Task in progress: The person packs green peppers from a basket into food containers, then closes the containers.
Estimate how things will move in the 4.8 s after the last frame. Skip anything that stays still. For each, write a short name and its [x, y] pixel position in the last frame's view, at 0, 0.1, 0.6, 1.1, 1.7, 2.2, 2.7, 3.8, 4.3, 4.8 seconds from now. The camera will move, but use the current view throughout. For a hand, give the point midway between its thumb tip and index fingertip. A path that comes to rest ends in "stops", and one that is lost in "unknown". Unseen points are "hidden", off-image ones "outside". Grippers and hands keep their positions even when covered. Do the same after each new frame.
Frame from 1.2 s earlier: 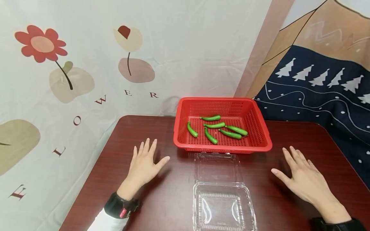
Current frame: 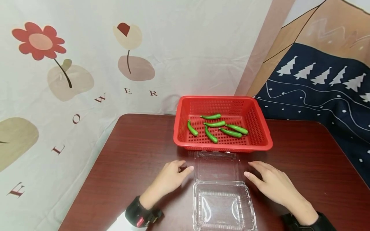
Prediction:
clear plastic clamshell container: [221, 191] [221, 191] [221, 191] [221, 190] [220, 192] [220, 192] [220, 193] [218, 196] [215, 192] [214, 187]
left hand: [192, 167] [194, 170] [196, 175] [198, 177] [197, 180] [197, 180] [196, 180] [193, 186] [192, 180] [191, 175]
right hand: [248, 170] [247, 171] [245, 180] [245, 178] [245, 179] [244, 181] [245, 181] [245, 189] [243, 186] [241, 178]

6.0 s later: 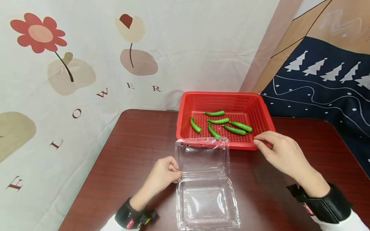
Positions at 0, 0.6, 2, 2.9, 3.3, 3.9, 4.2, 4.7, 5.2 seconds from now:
pair of green peppers: [238, 128] [238, 128] [234, 129] [234, 133] [234, 133] [238, 132] [238, 131] [237, 125] [239, 116]
right hand: [257, 142] [245, 121] [240, 134] [236, 128] [236, 130] [238, 133] [239, 135] [237, 130] [241, 118]

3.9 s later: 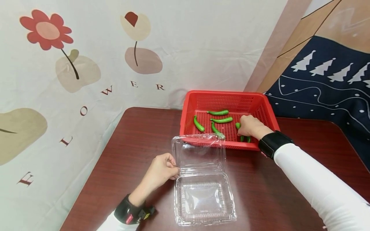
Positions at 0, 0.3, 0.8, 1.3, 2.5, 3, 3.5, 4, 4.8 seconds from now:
pair of green peppers: [242, 132] [242, 131] [241, 125] [244, 116] [227, 136] [208, 171] [199, 186] [194, 190] [195, 187]
right hand: [242, 133] [242, 135] [241, 130] [245, 118] [227, 138] [207, 172] [199, 186] stops

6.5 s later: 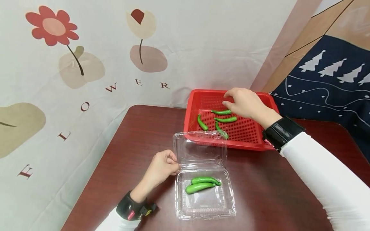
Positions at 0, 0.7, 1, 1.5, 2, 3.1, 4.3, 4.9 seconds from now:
green pepper: [220, 131] [220, 131] [220, 130] [229, 132] [235, 132] [239, 117] [232, 113] [222, 129]
right hand: [225, 102] [227, 130] [225, 130] [237, 132] [237, 128] [238, 119] [231, 115] [222, 134]

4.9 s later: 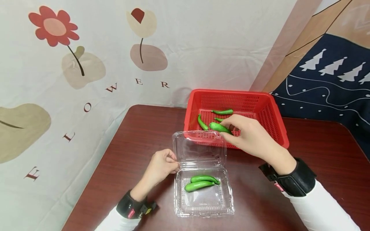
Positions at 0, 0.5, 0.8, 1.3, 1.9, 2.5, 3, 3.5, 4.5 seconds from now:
green pepper: [222, 129] [208, 158] [201, 174] [199, 191] [199, 193] [201, 192] stops
right hand: [223, 134] [207, 162] [201, 177] [202, 194] [203, 196] [204, 192] [209, 162] [221, 105] [227, 119]

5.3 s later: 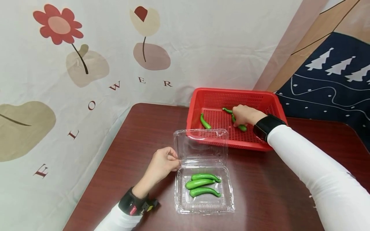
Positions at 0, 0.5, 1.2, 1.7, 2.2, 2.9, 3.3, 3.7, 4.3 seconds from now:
green pepper: [238, 124] [238, 126] [236, 127] [235, 121] [239, 110] [243, 104] [241, 111] [226, 136] [208, 172]
right hand: [237, 125] [239, 119] [238, 127] [237, 124] [239, 113] [244, 108] [244, 116] [226, 141] [209, 176]

